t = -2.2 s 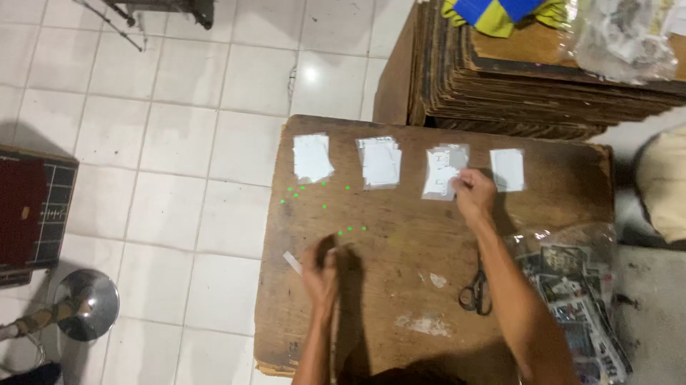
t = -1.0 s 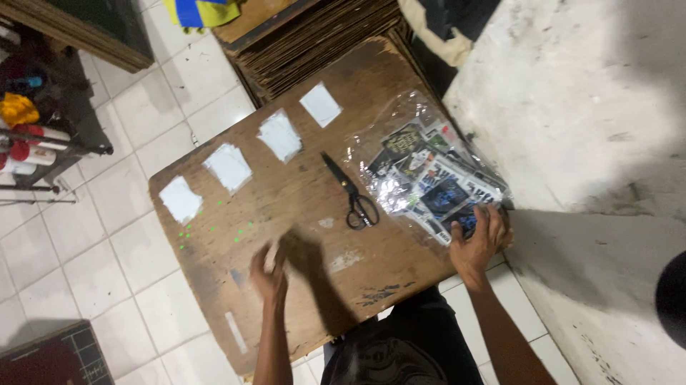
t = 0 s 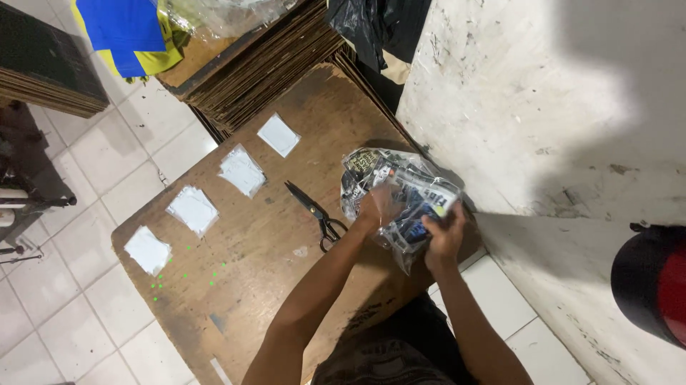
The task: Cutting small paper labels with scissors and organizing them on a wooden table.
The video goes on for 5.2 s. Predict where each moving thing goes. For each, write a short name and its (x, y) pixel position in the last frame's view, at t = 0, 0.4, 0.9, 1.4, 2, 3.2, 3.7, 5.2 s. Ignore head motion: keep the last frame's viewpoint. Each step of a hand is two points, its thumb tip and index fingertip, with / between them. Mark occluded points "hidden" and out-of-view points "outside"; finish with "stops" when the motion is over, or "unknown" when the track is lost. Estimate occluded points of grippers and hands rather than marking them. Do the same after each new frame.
black scissors: (318, 216) (318, 216) (318, 216) (318, 216) (318, 216) (318, 216) (318, 216) (335, 263)
clear plastic bag of printed labels: (402, 203) (402, 201) (401, 201) (392, 198) (409, 213) (392, 222) (389, 212) (402, 208)
white three-label strip with notched clear borders: hidden hidden hidden hidden (336, 166) (423, 191) (422, 218) (273, 263)
white three-label strip with thin dividing lines: hidden hidden hidden hidden hidden (427, 186) (426, 201) (420, 206)
left hand: (400, 207)/(401, 199) (382, 184)/(366, 172) (377, 179)/(376, 171) (368, 169)/(370, 176) (302, 154)/(305, 152) (387, 266)/(379, 245) (379, 255)/(374, 242) (286, 268)/(271, 265)
right hand: (418, 215)/(455, 202) (428, 228)/(454, 216) (429, 227)/(456, 218) (425, 220)/(461, 211) (460, 237)/(494, 228) (454, 204)/(454, 200) (446, 218)/(454, 195) (347, 285)/(346, 265)

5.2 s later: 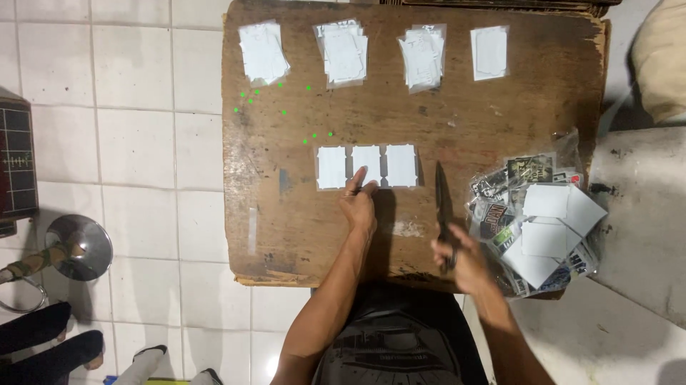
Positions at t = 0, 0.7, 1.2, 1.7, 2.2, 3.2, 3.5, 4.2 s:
black scissors: (444, 219) (396, 217) (395, 213) (398, 205) (397, 179) (399, 225) (397, 216) (400, 199)
left hand: (377, 183)/(361, 167) (383, 172)/(365, 161) (385, 173)/(366, 162) (386, 179)/(368, 167) (386, 187)/(367, 175) (384, 178)/(371, 168) (387, 180)/(372, 169) (392, 186)/(373, 172)
right hand: (434, 245)/(439, 225) (397, 235)/(393, 226) (395, 231)/(394, 225) (396, 224)/(396, 218) (397, 194)/(395, 196) (406, 252)/(402, 236) (402, 239)/(401, 225) (399, 220)/(403, 207)

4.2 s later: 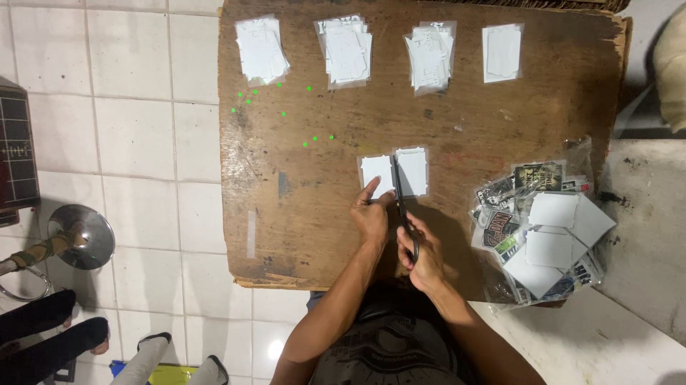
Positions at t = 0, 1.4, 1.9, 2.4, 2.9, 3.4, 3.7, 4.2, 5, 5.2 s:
black scissors: (402, 206) hidden hidden hidden (477, 163) stops
white three-label strip with notched clear borders: (376, 174) hidden hidden (338, 216) (334, 222) (316, 136) (265, 43) stops
cut white label with clear border: (412, 171) hidden hidden hidden hidden (321, 186) (310, 182) (297, 134) (348, 43) (348, 43)
white-backed label with blue print: hidden hidden hidden hidden hidden hidden hidden hidden (305, 114) (373, 81)

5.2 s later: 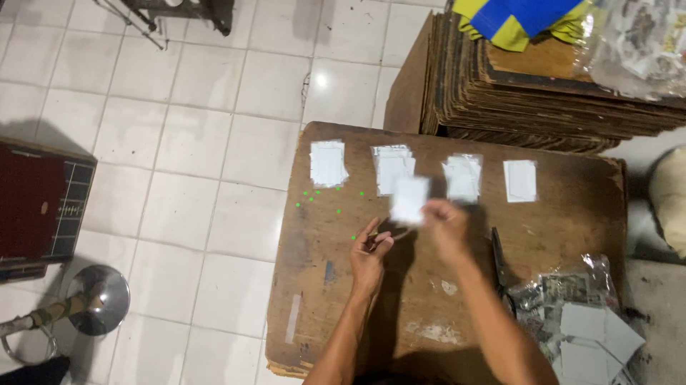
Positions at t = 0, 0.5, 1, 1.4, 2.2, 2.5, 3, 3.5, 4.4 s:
black scissors: (502, 276) (502, 276) (502, 276) (502, 276) (580, 359) (517, 355) (474, 284) (449, 369) (453, 329)
white-backed label with blue print: (409, 200) (454, 179) stops
white-backed two-label strip with black and yellow print: hidden (596, 338) (591, 328) (590, 320) (532, 377) (424, 331) (401, 282) (405, 267) (394, 281)
left hand: (390, 241)/(375, 221) (407, 264)/(398, 247) (575, 341)/(567, 301) (565, 317)/(560, 293) (511, 369)/(447, 270) (424, 322)/(344, 277) (399, 292)/(380, 272) (403, 285)/(386, 268) (374, 299)/(383, 292)
right hand: (426, 211)/(424, 204) (465, 259)/(472, 252) (455, 333)/(460, 322) (491, 342)/(494, 328) (525, 370)/(542, 343) (458, 353)/(486, 316) (457, 277)/(469, 260) (446, 372)/(439, 368) (423, 243)/(426, 227)

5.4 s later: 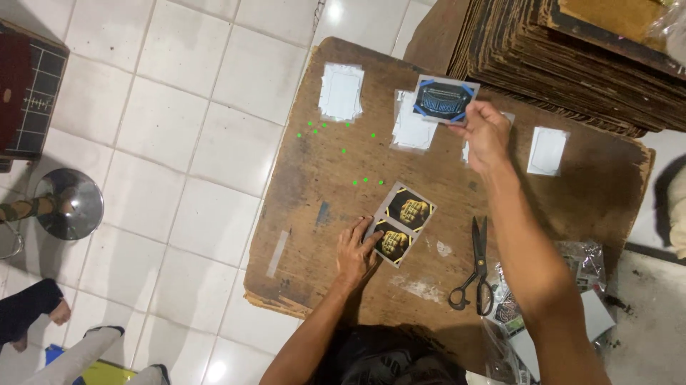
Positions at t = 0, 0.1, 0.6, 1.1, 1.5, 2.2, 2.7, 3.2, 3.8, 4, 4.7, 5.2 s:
black scissors: (479, 268) (479, 268) (479, 268) (498, 286) (492, 289) (427, 298) (414, 278) (415, 264) (474, 246) (496, 244) (496, 256) (496, 256)
white-backed label with blue print: (444, 101) (447, 95) (482, 140) stops
white-backed two-label strip with black and yellow print: (400, 225) (399, 224) (404, 221) (388, 216) (390, 215) (401, 212) (403, 213) (403, 215) (360, 204) (344, 114) (343, 93) (343, 93)
left hand: (374, 245)/(383, 235) (374, 244)/(382, 235) (378, 240)/(378, 239) (372, 227)/(362, 215) (380, 232)/(374, 218) (396, 230)/(386, 216) (398, 231)/(385, 216) (400, 236)/(387, 221) (367, 216)/(343, 196) (349, 141)/(319, 120) (337, 144)/(310, 132) (337, 210)/(316, 198)
right hand: (473, 104)/(466, 105) (471, 105)/(466, 108) (445, 174)/(453, 157) (461, 302)/(483, 288) (456, 301)/(474, 277) (416, 306)/(409, 306) (405, 293)/(401, 284) (406, 276)/(403, 267) (453, 269)/(472, 258) (472, 269)/(488, 262) (429, 194)/(433, 184) (417, 191)/(431, 172)

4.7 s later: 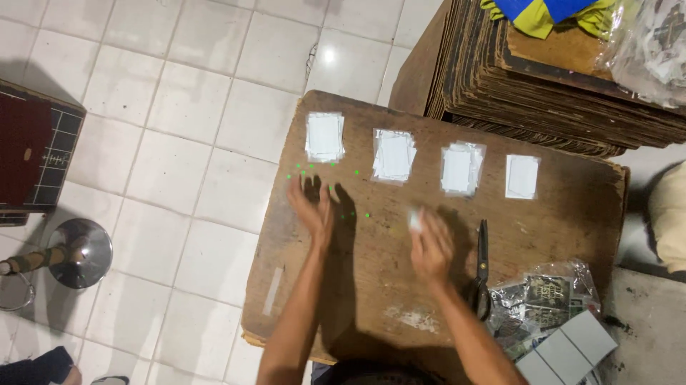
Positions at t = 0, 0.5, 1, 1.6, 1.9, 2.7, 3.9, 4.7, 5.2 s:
black scissors: (483, 272) (483, 272) (483, 272) (483, 272) (483, 272) (483, 272) (472, 276) (422, 319) (420, 307)
white three-label strip with thin dividing lines: (566, 353) (566, 353) (551, 355) (467, 341) (483, 342) (483, 253) (394, 248) stops
white three-label strip with corner dots: hidden hidden hidden hidden (537, 338) (568, 352) stops
left hand: (325, 185)/(299, 176) (328, 247)/(308, 237) (537, 381)/(524, 347) (459, 354)/(461, 337) (490, 344)/(488, 324) (456, 322)/(461, 307) (401, 267)/(388, 250) (410, 263)/(397, 249) (412, 262)/(394, 247)
right hand: (412, 227)/(415, 217) (401, 225)/(412, 207) outside (523, 352)/(532, 345) (593, 372)/(613, 369) (498, 291)/(500, 293) (455, 316)/(479, 290) (424, 340)/(418, 338) (420, 326)/(413, 319)

